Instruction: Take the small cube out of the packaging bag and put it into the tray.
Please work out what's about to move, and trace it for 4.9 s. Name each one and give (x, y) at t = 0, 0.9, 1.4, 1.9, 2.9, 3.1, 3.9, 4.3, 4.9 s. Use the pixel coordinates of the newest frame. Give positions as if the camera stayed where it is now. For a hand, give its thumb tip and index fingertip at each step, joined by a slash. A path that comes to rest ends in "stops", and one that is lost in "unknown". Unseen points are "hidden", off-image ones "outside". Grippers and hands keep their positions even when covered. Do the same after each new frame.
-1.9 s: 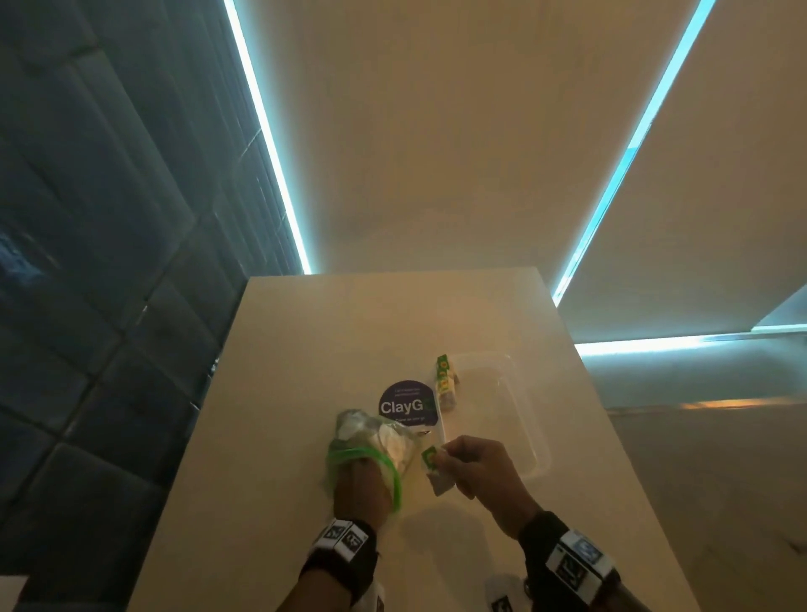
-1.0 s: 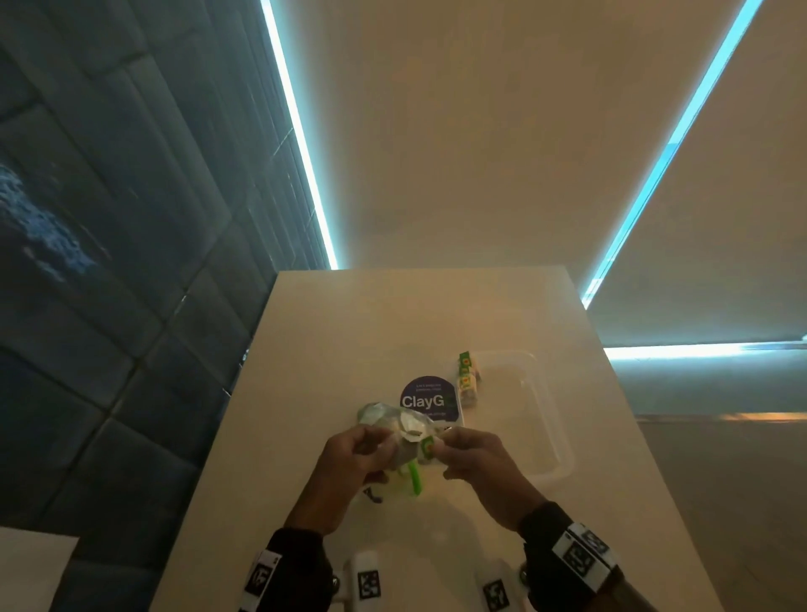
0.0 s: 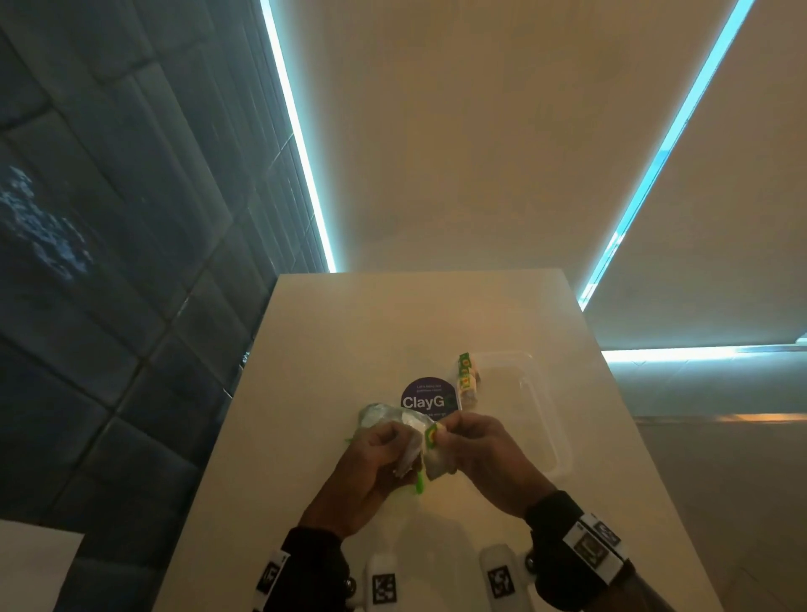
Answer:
clear zip bag with green seal: (390, 424) (390, 424) (390, 424) (391, 440) (391, 442) (389, 443) (390, 444) (388, 432) (388, 432)
bunch of small green-tagged packets: (432, 450) (429, 443) (426, 450) (443, 445) (454, 456) (456, 458) (440, 466) (421, 470) (425, 465)
left hand: (408, 433)/(417, 445) (411, 427)/(419, 424) (424, 447)/(411, 427) (382, 467)/(398, 462) (413, 530)/(410, 498) (415, 465)/(405, 451) (395, 479)/(393, 467) (401, 470)/(409, 453) (423, 453)/(421, 446)
right hand: (436, 433)/(432, 438) (431, 427)/(433, 435) (429, 434)/(422, 438) (445, 430)/(440, 432) (456, 440)/(451, 446) (458, 441)/(451, 446) (438, 449)/(433, 455) (421, 455)/(413, 461) (435, 451)/(428, 455)

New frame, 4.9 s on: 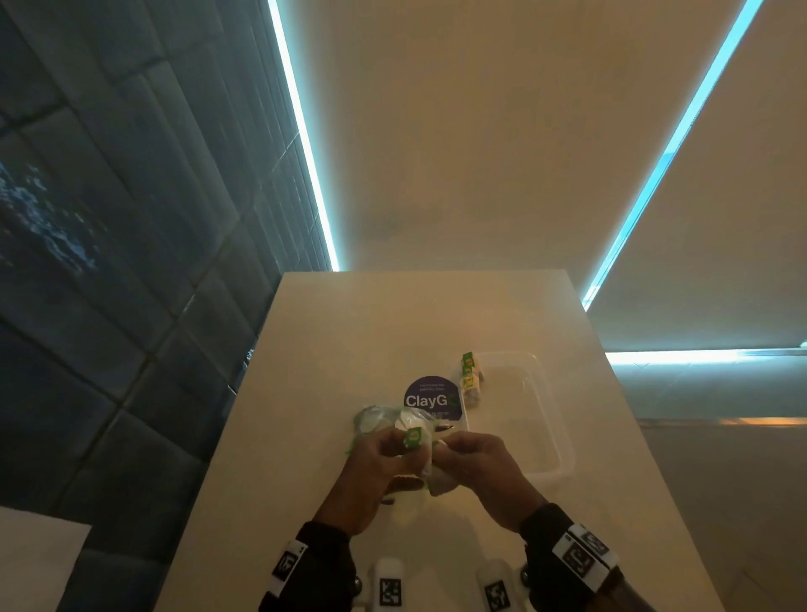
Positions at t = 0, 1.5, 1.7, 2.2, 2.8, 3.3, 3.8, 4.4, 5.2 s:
bunch of small green-tagged packets: (429, 462) (446, 431) (451, 435) (485, 397) (471, 394) (471, 394) (474, 403) stops
left hand: (426, 449)/(424, 443) (437, 418)/(432, 407) (445, 425)/(438, 413) (412, 480)/(408, 482) (398, 491)/(403, 480) (396, 496)/(398, 492) (392, 495)/(392, 495) (390, 476)/(406, 445) (411, 441)/(413, 441)
right hand: (439, 448)/(431, 452) (458, 416)/(444, 421) (457, 429)/(450, 428) (487, 393)/(488, 391) (469, 400)/(482, 394) (462, 397)/(467, 394) (463, 411)/(481, 399) (413, 456)/(413, 439) (422, 443)/(425, 439)

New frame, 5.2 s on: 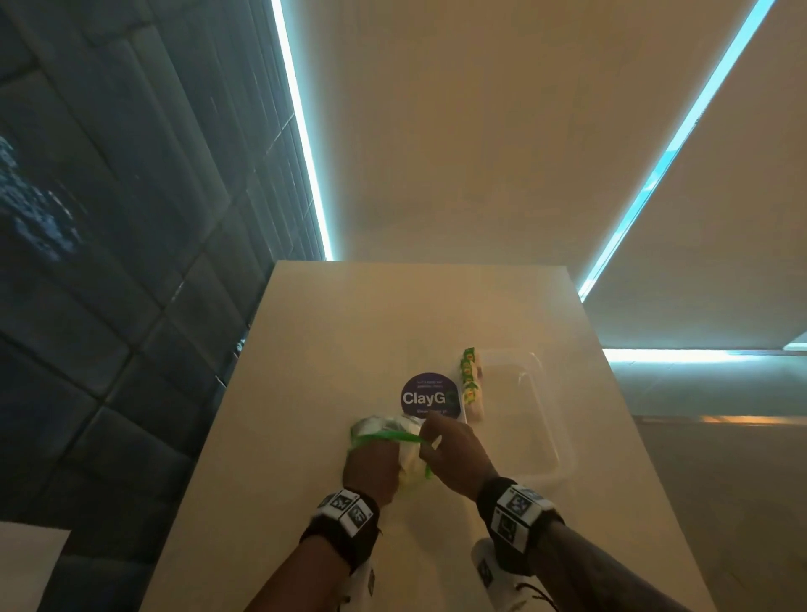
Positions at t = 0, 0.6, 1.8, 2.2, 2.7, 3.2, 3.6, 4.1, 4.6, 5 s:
clear zip bag with green seal: (388, 437) (391, 445) (395, 446) (395, 446) (398, 456) stops
bunch of small green-tagged packets: hidden hidden (411, 462) (424, 465) (438, 470) (446, 474) (432, 480) (449, 466) (436, 479) (431, 468)
left hand: (411, 442)/(412, 442) (413, 455)/(403, 457) (425, 474)/(415, 469) (409, 468)/(407, 462) (412, 486)/(410, 482) (407, 468)/(404, 464) (416, 470)/(415, 470) (414, 462)/(414, 448) (429, 455)/(428, 441) (428, 472)/(420, 455)
right hand: (422, 444)/(425, 440) (416, 454)/(419, 444) (411, 459)/(410, 455) (419, 453)/(421, 458) (432, 457)/(433, 463) (441, 462)/(439, 467) (425, 465)/(422, 468) (446, 456)/(441, 457) (431, 466)/(440, 465) (433, 456)/(427, 459)

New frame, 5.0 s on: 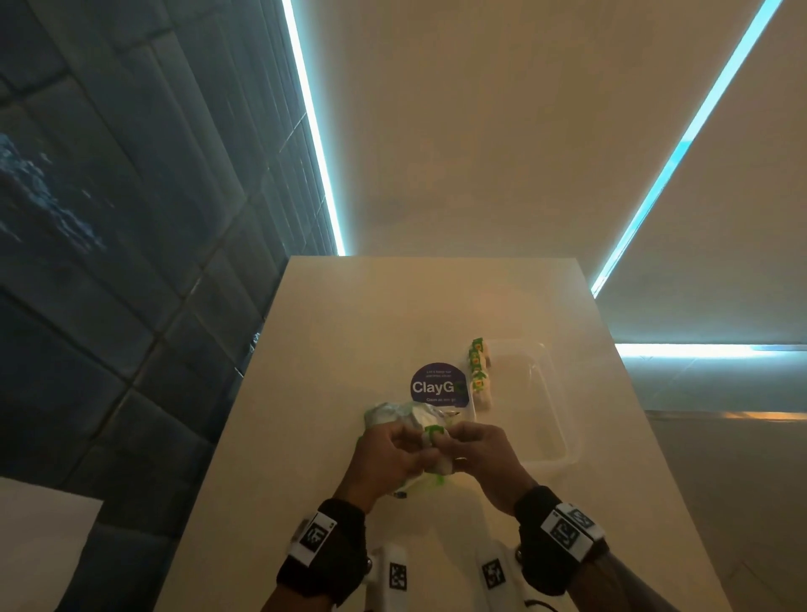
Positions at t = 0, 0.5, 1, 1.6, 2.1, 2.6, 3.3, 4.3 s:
bunch of small green-tagged packets: (438, 450) (447, 444) (445, 455) (439, 462) (441, 458) (440, 442) (495, 400) (484, 404)
left hand: (435, 454)/(427, 439) (394, 491)/(399, 473) (399, 474)/(410, 464) (420, 436)/(417, 432) (429, 439)/(433, 439) (437, 438)/(433, 422) (402, 471)/(403, 469) (389, 497)/(389, 494)
right hand: (439, 438)/(434, 442) (449, 433)/(445, 439) (445, 442)/(442, 445) (439, 450)/(439, 453) (441, 444)/(444, 449) (457, 440)/(442, 440) (502, 403)/(500, 400) (479, 402)/(488, 406)

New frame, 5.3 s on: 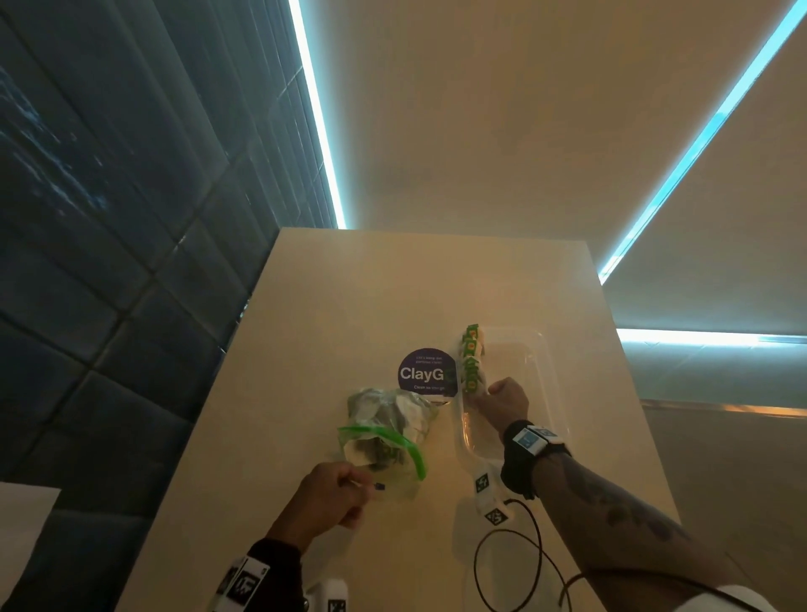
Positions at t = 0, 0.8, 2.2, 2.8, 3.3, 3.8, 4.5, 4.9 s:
clear zip bag with green seal: (386, 432) (380, 432) (359, 462) (353, 472) (359, 538) stops
small green-tagged packet: hidden hidden (388, 460) (416, 443) (430, 424) (424, 411) (421, 455) (415, 438)
left hand: (366, 495)/(367, 492) (370, 464)/(379, 432) (370, 467)/(369, 458) (398, 453)/(395, 452) (385, 460)/(391, 452) (399, 488)/(408, 472) (404, 440)/(408, 432) (400, 427)/(408, 415)
right hand: (470, 392)/(489, 391) (403, 457)/(417, 437) (394, 455)/(392, 457) (420, 429)/(417, 431) (438, 411)/(431, 412) (437, 397)/(430, 397) (418, 438)/(418, 441) (417, 435)/(416, 439)

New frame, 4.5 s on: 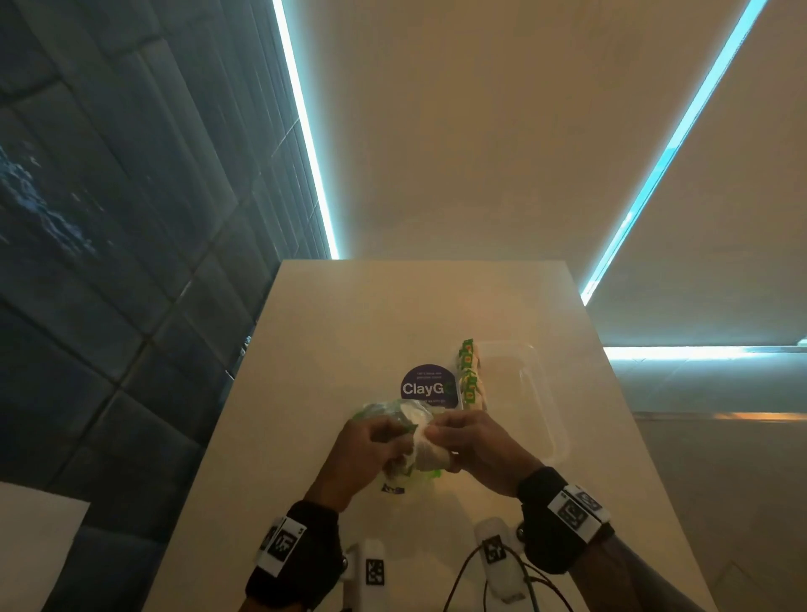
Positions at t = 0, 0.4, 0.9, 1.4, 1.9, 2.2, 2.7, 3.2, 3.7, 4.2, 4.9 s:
clear zip bag with green seal: (396, 442) (396, 442) (396, 442) (396, 442) (396, 442) (396, 442) (396, 442) (396, 442) (396, 442) (396, 442) (398, 423)
small green-tagged packet: (429, 450) (422, 436) (425, 444) (422, 439) (421, 437) (417, 436) (415, 437) (416, 435) (412, 419) (422, 430) (439, 427)
left hand: (412, 439)/(415, 432) (408, 426)/(414, 416) (410, 424)/(417, 414) (409, 418)/(409, 413) (407, 425)/(414, 406) (403, 420)/(408, 408) (404, 419)/(409, 409) (410, 415)/(407, 401) (425, 430)/(415, 431) (412, 406)/(418, 421) (421, 459)/(405, 447)
right hand: (426, 431)/(425, 438) (424, 431)/(423, 438) (421, 428)/(421, 436) (424, 424)/(419, 432) (424, 422)/(422, 421) (424, 427)/(419, 418) (421, 427)/(420, 414) (420, 424)/(417, 427) (421, 415)/(421, 418) (424, 426)/(435, 423) (442, 414)/(438, 416)

